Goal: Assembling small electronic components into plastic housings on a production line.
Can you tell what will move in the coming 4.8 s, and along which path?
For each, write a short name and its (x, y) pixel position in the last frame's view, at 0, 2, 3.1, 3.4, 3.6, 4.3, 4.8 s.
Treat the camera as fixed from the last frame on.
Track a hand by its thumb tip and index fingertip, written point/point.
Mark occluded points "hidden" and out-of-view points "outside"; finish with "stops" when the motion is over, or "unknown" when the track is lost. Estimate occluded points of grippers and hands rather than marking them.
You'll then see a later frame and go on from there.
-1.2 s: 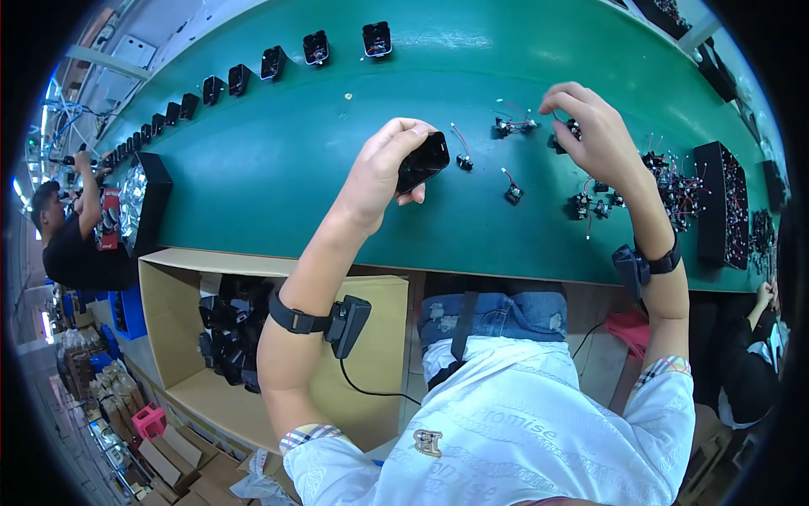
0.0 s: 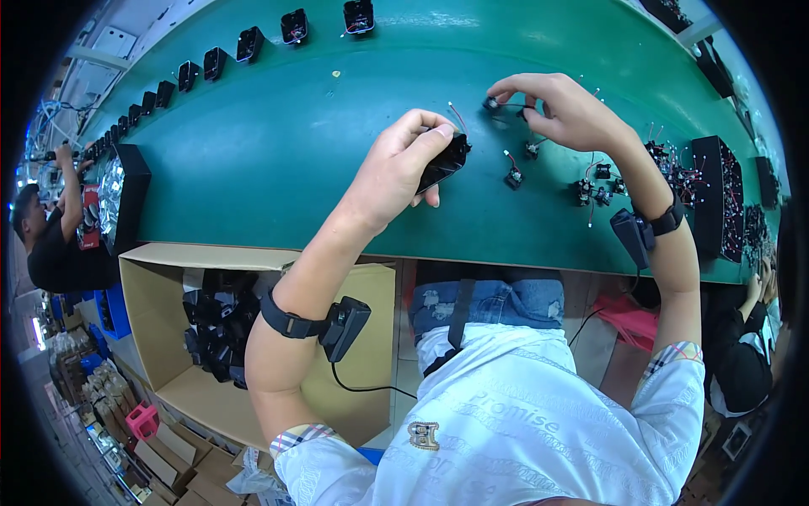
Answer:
black plastic housing: (442, 161) (447, 152) (419, 157) (419, 154) (414, 150) (394, 129) (423, 156)
small black wired component: (492, 104) (482, 143) (465, 135) (451, 134) (445, 125) (441, 97) (432, 178)
left hand: (452, 127)/(455, 139) (443, 137)/(462, 115) (451, 148)/(447, 121) (449, 144)/(441, 111) (443, 138)/(434, 107) (371, 96)/(391, 88) (399, 109)/(407, 108)
right hand: (531, 113)/(501, 98) (498, 151)/(498, 140) (473, 119)/(479, 107) (454, 131)/(460, 130) (453, 121)/(455, 125) (453, 111)/(460, 106) (460, 186)/(469, 177)

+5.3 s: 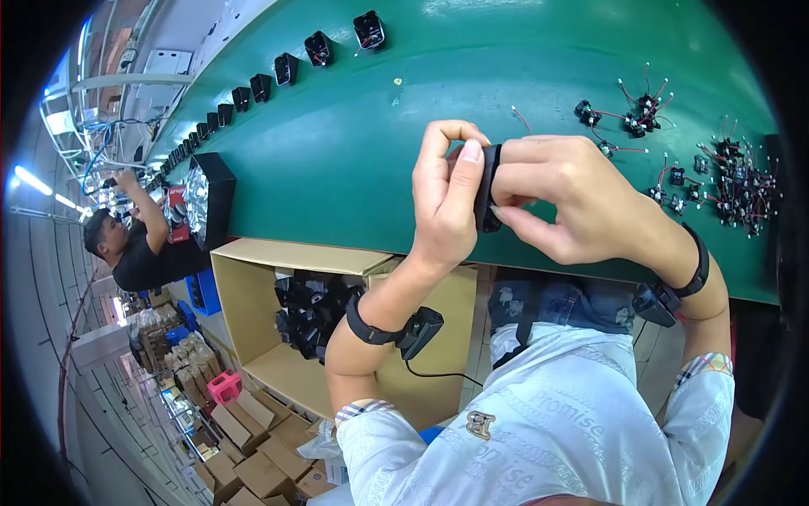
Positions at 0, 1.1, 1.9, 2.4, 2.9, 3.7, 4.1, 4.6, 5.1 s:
black plastic housing: (488, 187) (473, 172) (459, 170) (458, 175) (480, 184) (477, 175) (487, 140) (398, 14) (388, 22)
left hand: (471, 141)/(479, 139) (440, 128)/(453, 126) (414, 132)/(429, 126) (409, 135)/(426, 127) (440, 140)/(458, 134) (441, 129)/(450, 105) (419, 105)/(439, 102) (475, 126)/(454, 100) (488, 130)/(475, 106)
right hand: (514, 208)/(519, 198) (491, 192)/(492, 183) (487, 197)/(494, 188) (477, 198)/(487, 193) (490, 202)/(496, 189) (501, 218)/(492, 180) (557, 148)/(493, 115) (423, 31)/(417, 16) (418, 35)/(408, 16)

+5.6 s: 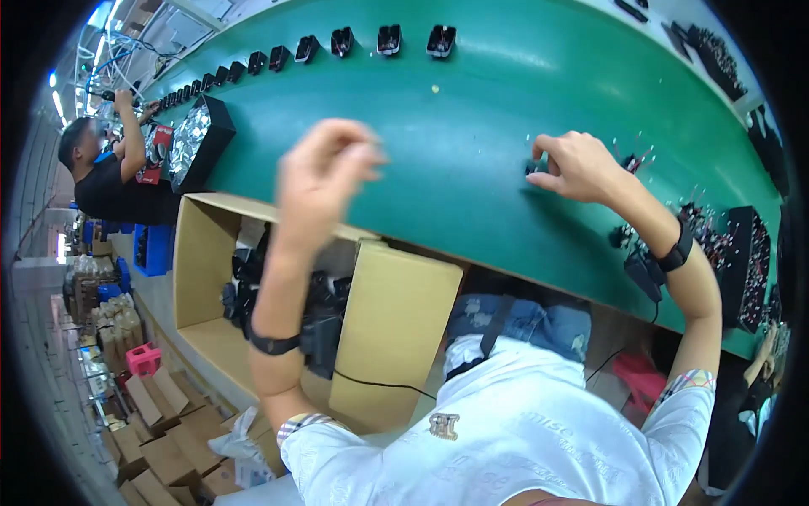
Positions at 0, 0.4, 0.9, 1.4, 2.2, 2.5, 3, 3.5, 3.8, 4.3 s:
black plastic housing: hidden hidden hidden (234, 233) (565, 89) (542, 105) (539, 104) (527, 100) (530, 107) (509, 124)
small black wired component: (533, 168) (543, 181) (541, 202) (539, 221) (547, 134) (547, 128) (517, 155) (513, 153) hidden hidden
left hand: (364, 148)/(372, 145) (292, 272)/(285, 264) (310, 251)/(309, 234) (219, 234)/(222, 230) (490, 85)/(483, 90) (470, 114)/(506, 107) (481, 114)/(509, 141) (490, 115)/(499, 152) (492, 111)/(499, 150) (489, 108)/(491, 155)
right hand: (541, 173)/(544, 156) (550, 187)/(544, 173) (543, 205)/(547, 196) (546, 214)/(542, 209) (551, 123)/(557, 124) (547, 127)/(557, 126) (524, 166)/(535, 150) (529, 168)/(530, 143) (525, 181)/(521, 140) (517, 178)/(525, 143)

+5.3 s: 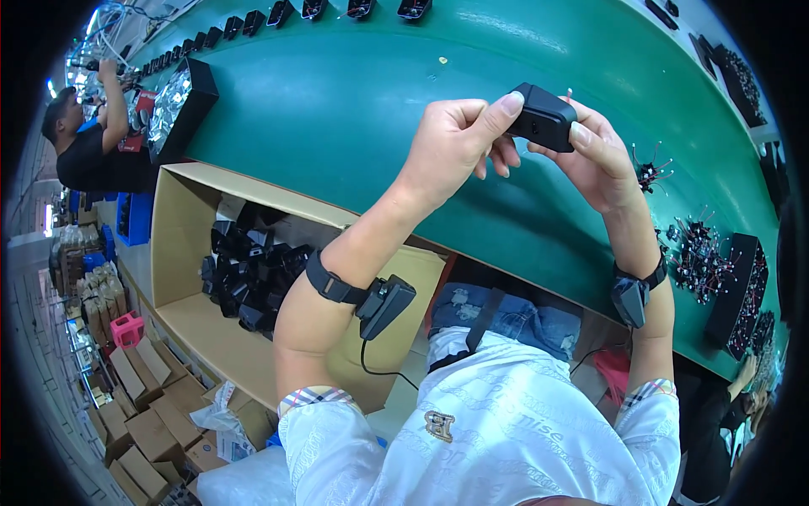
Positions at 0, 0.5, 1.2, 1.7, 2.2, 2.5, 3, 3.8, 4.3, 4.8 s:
black plastic housing: (541, 118) (543, 132) (528, 146) outside (470, 7) (495, 4) stops
black plastic housing: hidden hidden hidden hidden hidden hidden hidden (193, 211) (526, 157) (541, 180)
small black wired component: (601, 158) (601, 158) (601, 158) (601, 158) (601, 158) (601, 158) (601, 161) (613, 160) (619, 159) (575, 200)
left hand: (515, 97)/(514, 145) (518, 103)/(511, 151) (525, 114)/(477, 159) (514, 140)/(491, 155) (515, 164)/(497, 166) (381, 124)/(375, 127) (267, 188)/(246, 171) (187, 196)/(180, 189) (526, 196)/(537, 134) (528, 224)/(557, 154)
right hand: (580, 124)/(535, 108) (579, 130)/(528, 113) (586, 129)/(527, 116) (491, 23)/(502, 13) (483, 36)/(489, 15) (579, 111)/(585, 100) (599, 173)/(600, 151) (610, 172)/(608, 163) (619, 160)/(621, 156) (580, 202)/(583, 199)

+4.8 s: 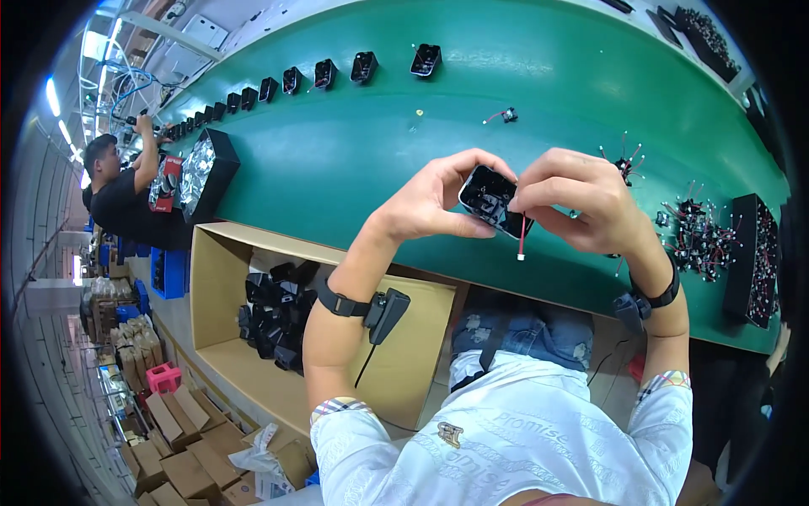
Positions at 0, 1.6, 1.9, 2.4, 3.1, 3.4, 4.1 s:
black plastic housing: (496, 201) (514, 180) (500, 167) (506, 205) (512, 184) (503, 184) (446, 53)
small black wired component: (513, 210) (517, 169) (504, 178) (503, 232) hidden hidden hidden
left hand: (489, 240)/(508, 175) (503, 195)/(495, 156) (503, 205)/(487, 154) (481, 242)/(506, 193) (508, 182)/(503, 234) (506, 172)/(482, 237) (259, 228)/(271, 238)
right hand: (531, 211)/(524, 208) (524, 173)/(532, 175) (530, 185)/(523, 176) (524, 261)/(516, 219) (538, 223)/(521, 197) (540, 205)/(525, 195) (457, 79)/(462, 66)

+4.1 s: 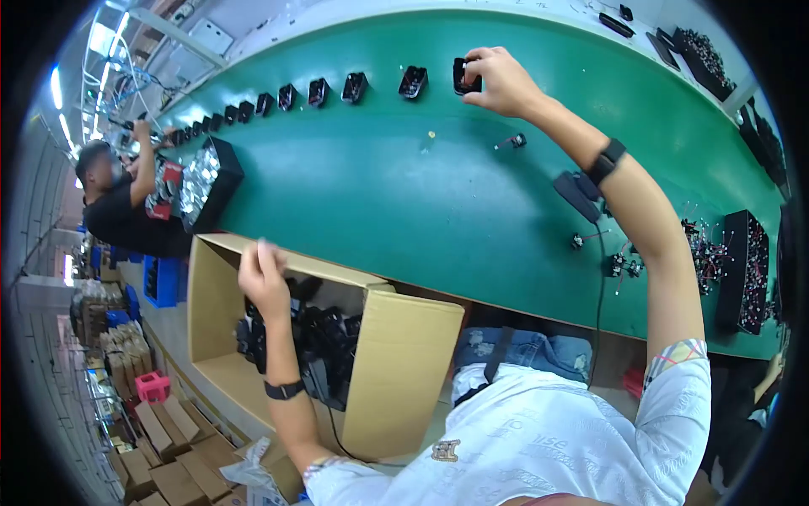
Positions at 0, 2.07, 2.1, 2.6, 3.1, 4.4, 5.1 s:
black plastic housing: (466, 76) (495, 89) stops
black plastic housing: hidden (506, 232) (506, 232) (504, 241) (502, 230) (494, 203) (493, 210)
small black wired component: (517, 140) (499, 192) (499, 192) (507, 196) (511, 200) (483, 217) (475, 228)
left hand: (270, 240)/(282, 250) (508, 186)/(521, 201) (508, 186)/(521, 200) (510, 185)/(528, 208) (506, 189)/(525, 183) (455, 149)/(497, 174) (462, 150)/(502, 186)
right hand: (473, 102)/(477, 89) (539, 198)/(542, 183) (539, 197)/(542, 183) (537, 199)/(536, 190) (538, 203)/(544, 192) (523, 215)/(527, 204) (513, 229)/(519, 219)

